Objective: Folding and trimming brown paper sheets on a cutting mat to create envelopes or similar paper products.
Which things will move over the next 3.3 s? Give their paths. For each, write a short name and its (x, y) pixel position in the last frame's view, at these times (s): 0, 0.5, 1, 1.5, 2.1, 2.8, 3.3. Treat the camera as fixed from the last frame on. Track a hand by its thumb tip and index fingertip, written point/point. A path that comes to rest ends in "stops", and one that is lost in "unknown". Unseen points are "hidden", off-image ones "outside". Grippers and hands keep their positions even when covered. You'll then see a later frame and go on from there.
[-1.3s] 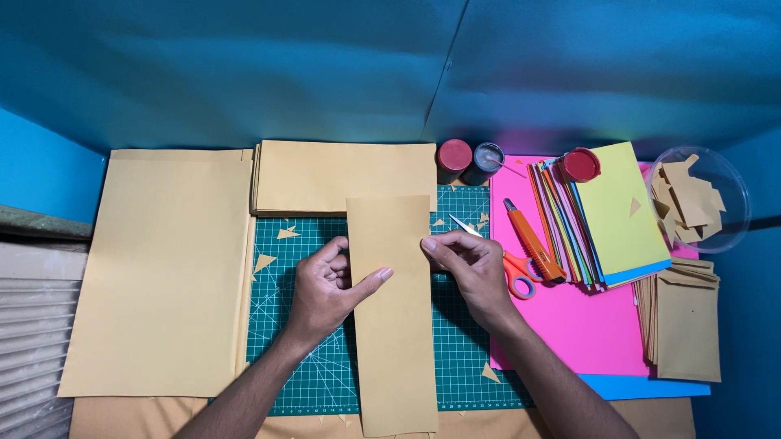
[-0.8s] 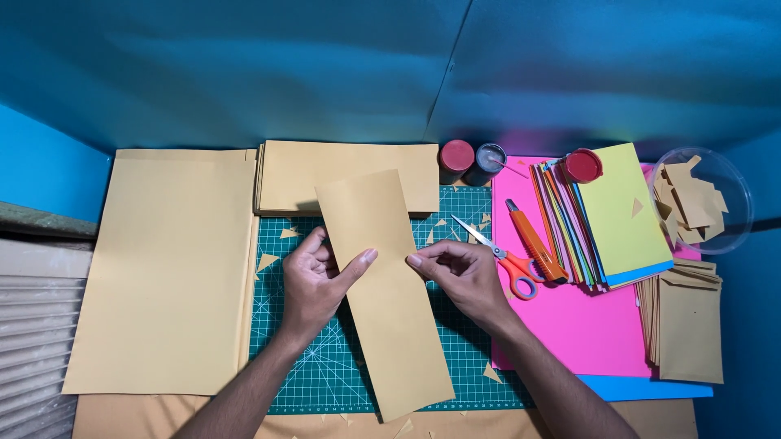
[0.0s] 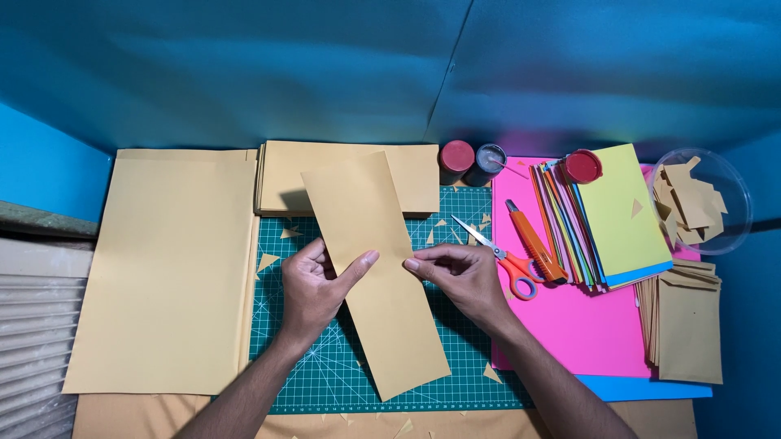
long brown paper strip: (378, 276) (374, 267) (378, 260) (380, 267) (401, 296) (398, 316) (409, 331)
left hand: (376, 253)/(361, 249) (384, 255)/(364, 257) (363, 246)/(359, 258) (339, 240)/(342, 241) (378, 256)/(371, 243) (361, 249)/(362, 256) (369, 258)/(371, 246)
right hand: (409, 267)/(409, 253) (413, 264)/(409, 254) (418, 259)/(412, 251) (418, 257)/(411, 252) (424, 249)/(420, 245) (419, 258)/(416, 252) (427, 256)/(422, 250)

